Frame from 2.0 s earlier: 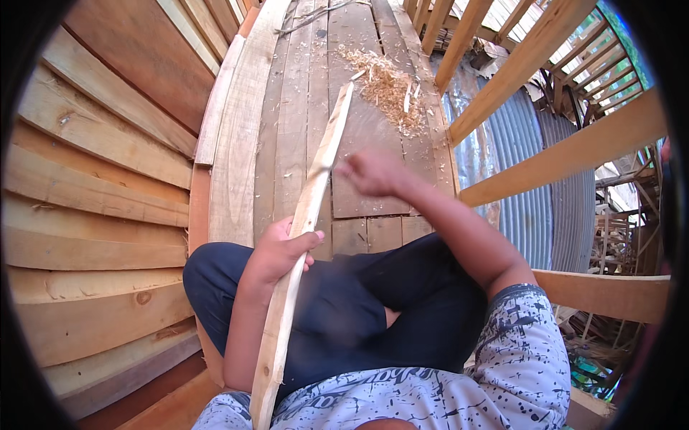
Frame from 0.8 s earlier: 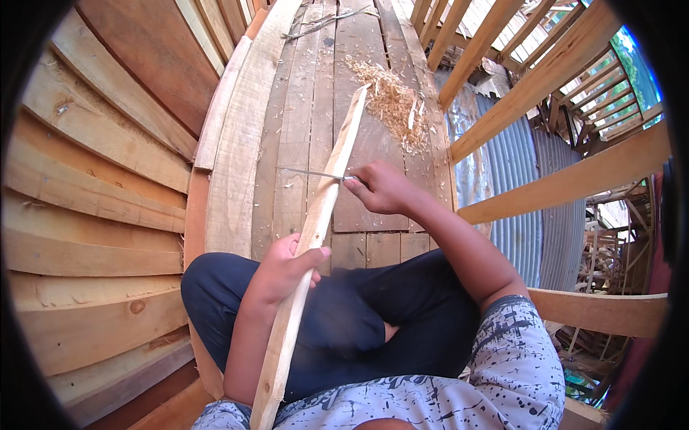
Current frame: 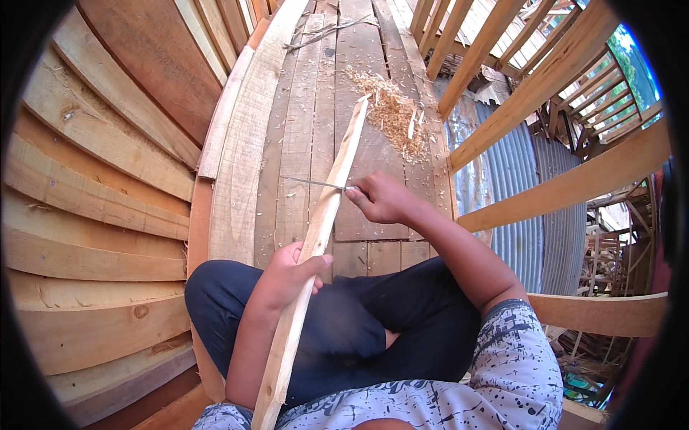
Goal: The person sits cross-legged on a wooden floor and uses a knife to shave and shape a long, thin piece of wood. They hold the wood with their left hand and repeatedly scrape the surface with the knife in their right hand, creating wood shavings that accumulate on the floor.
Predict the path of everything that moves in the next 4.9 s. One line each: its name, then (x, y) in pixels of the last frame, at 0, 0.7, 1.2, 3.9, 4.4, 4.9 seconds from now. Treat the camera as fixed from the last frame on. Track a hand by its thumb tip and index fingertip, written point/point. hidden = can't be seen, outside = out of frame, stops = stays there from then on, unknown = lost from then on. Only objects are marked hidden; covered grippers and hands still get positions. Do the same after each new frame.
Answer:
long thin wooden slat: (317, 239) (314, 238) (308, 241) (318, 279) (321, 267) (329, 219)
knife: (331, 186) (338, 183) (323, 196) (333, 189) (338, 179) (355, 158)
right hand: (347, 193)/(365, 200) (353, 187)/(370, 191) (347, 186)/(362, 192) (338, 209)/(347, 221) (345, 192)/(351, 211) (367, 172)/(380, 182)

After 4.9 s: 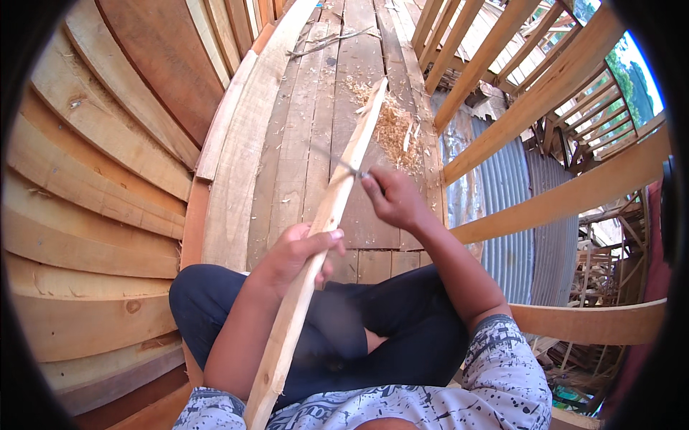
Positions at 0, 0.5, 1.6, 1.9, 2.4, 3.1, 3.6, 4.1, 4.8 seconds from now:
long thin wooden slat: (324, 226) (312, 225) (313, 227) (314, 227) (309, 225) (311, 219) (295, 220) (301, 222) (302, 224)
knife: (351, 169) (341, 181) (342, 174) (343, 173) (344, 173) (341, 184) (320, 190) (338, 163) (332, 182)
left hand: (335, 231)/(336, 235) (328, 238)/(320, 240) (331, 240)/(324, 242) (332, 239)/(324, 242) (326, 234)/(319, 239) (326, 234)/(319, 238) (315, 231)/(307, 238) (322, 232)/(313, 235) (318, 238)/(311, 238)
right hand: (362, 182)/(374, 193) (351, 186)/(361, 192) (358, 183)/(368, 193) (357, 182)/(368, 192) (361, 181)/(370, 186) (352, 182)/(359, 184) (334, 198)/(345, 202) (351, 177)/(360, 184) (342, 183)/(352, 187)

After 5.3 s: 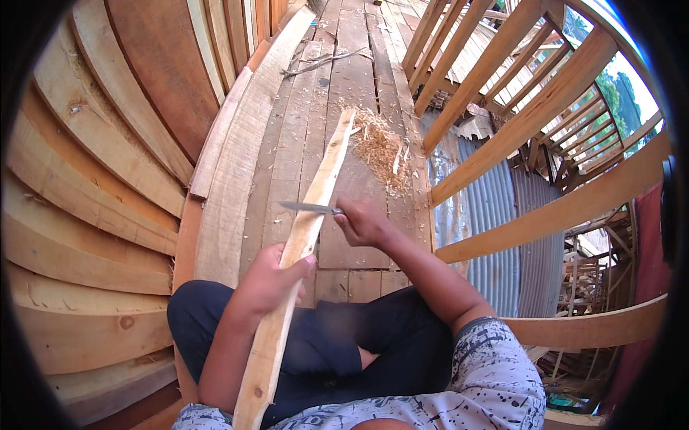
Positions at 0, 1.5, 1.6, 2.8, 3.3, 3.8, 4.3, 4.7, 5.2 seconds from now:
long thin wooden slat: (299, 243) (295, 247) (297, 248) (301, 246) (302, 245) (309, 249) (303, 242) (281, 234) (311, 245)
knife: (322, 209) (318, 211) (314, 219) (327, 197) (329, 197) (355, 169) (341, 171) (304, 220) (355, 165)
left hand: (317, 258)/(309, 258) (314, 262)/(305, 258) (315, 263)/(306, 259) (320, 268)/(309, 261) (320, 266)/(310, 261) (324, 276)/(316, 264) (318, 270)/(310, 262) (296, 261)/(291, 254) (321, 269)/(315, 262)
right hand: (341, 202)/(346, 205) (339, 202)/(346, 206) (341, 200)/(347, 203) (340, 203)/(349, 205) (340, 204)/(347, 208) (356, 188)/(362, 192) (351, 190)/(355, 193) (328, 211)/(334, 213) (361, 178)/(368, 187)

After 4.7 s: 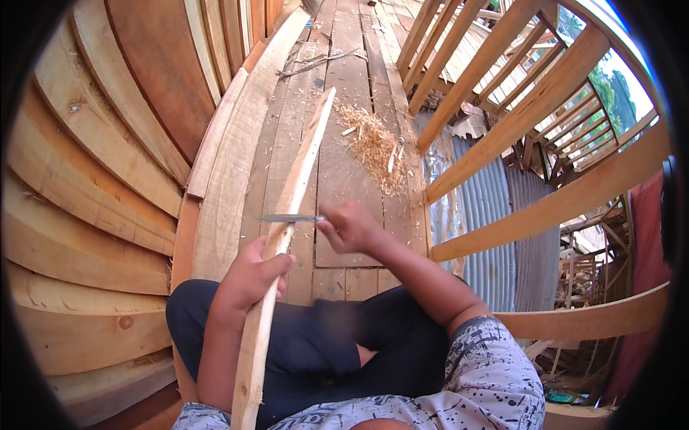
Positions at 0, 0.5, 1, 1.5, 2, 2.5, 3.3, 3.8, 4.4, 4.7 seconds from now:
long thin wooden slat: (280, 231) (310, 242) (302, 248) (292, 240) (300, 244) (308, 245) (289, 245) (310, 245) (305, 243) (304, 245)
knife: (303, 218) (353, 164) (319, 210) (319, 193) (333, 168) (345, 173) (308, 208) (349, 158) (342, 165) (342, 165)
left hand: (295, 258)/(290, 251) (320, 266)/(314, 260) (320, 272)/(312, 264) (308, 270)/(299, 257) (314, 269)/(305, 258) (317, 271)/(307, 258) (312, 267)/(304, 256) (322, 275)/(313, 262) stops
right hand: (326, 209)/(332, 211) (359, 177)/(365, 186) (342, 195)/(348, 199) (330, 208)/(342, 212) (346, 185)/(352, 192) (346, 188)/(356, 192) (332, 203)/(343, 205) (357, 176)/(364, 184) (350, 184)/(359, 190) (350, 184)/(358, 191)

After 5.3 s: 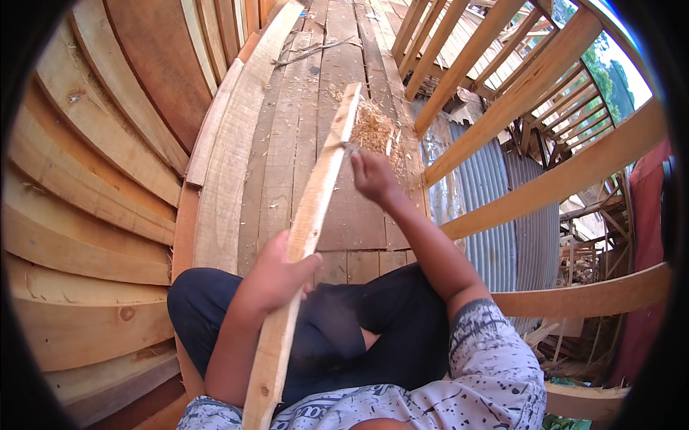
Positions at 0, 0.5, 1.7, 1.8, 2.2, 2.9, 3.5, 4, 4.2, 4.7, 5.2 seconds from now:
long thin wooden slat: (306, 228) (325, 235) (292, 231) (307, 226) (297, 224) (291, 231) (312, 227) (295, 229) (300, 226) (309, 228) (314, 226)
knife: (346, 145) (374, 130) (305, 207) (337, 160) (315, 166) (303, 212) (349, 150) (315, 194) (327, 170) (342, 145) (354, 147)
left hand: (322, 257)/(310, 244) (336, 271)/(323, 255) (309, 260)/(298, 241) (314, 260)/(303, 241) (311, 257)/(300, 243) (306, 257)/(294, 241) (317, 262)/(304, 248) (310, 261)/(297, 247) (314, 260)/(300, 246) (319, 262)/(305, 248) (323, 260)/(312, 244)
right hand: (353, 162)/(360, 170) (380, 144)/(382, 155) (328, 191)/(336, 197) (341, 173)/(349, 178) (331, 188)/(342, 191) (329, 196)/(341, 197) (348, 166)/(357, 171) (341, 175)/(352, 180) (340, 184)/(349, 188) (347, 167)/(356, 172) (355, 161)/(365, 168)

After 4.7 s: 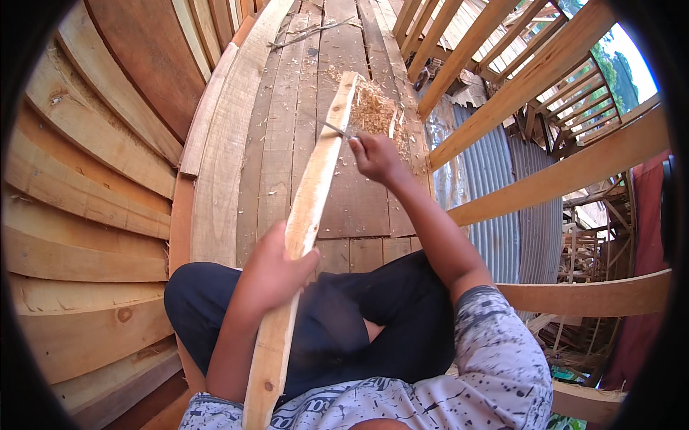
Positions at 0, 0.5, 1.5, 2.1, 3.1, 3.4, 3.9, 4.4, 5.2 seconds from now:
long thin wooden slat: (304, 218) (308, 217) (308, 218) (311, 222) (316, 228) (317, 228) (307, 238) (298, 345) (268, 398)
knife: (338, 130) (351, 131) (348, 136) (413, 108) (351, 137) (349, 134) (378, 123) (373, 136) (389, 130)
left hand: (314, 255)/(300, 239) (318, 253)/(307, 235) (322, 254)/(310, 238) (326, 246)/(318, 243) (336, 237)/(322, 245) (337, 237)/(323, 246) (336, 227)/(326, 240) (327, 332)/(320, 318) (282, 409)/(281, 376)
right hand: (344, 152)/(353, 157) (352, 146)/(362, 153) (360, 142)/(369, 151) (413, 116)/(416, 127) (359, 148)/(369, 161) (361, 143)/(375, 167) (379, 126)/(393, 152) (376, 149)/(378, 160) (394, 148)/(397, 143)

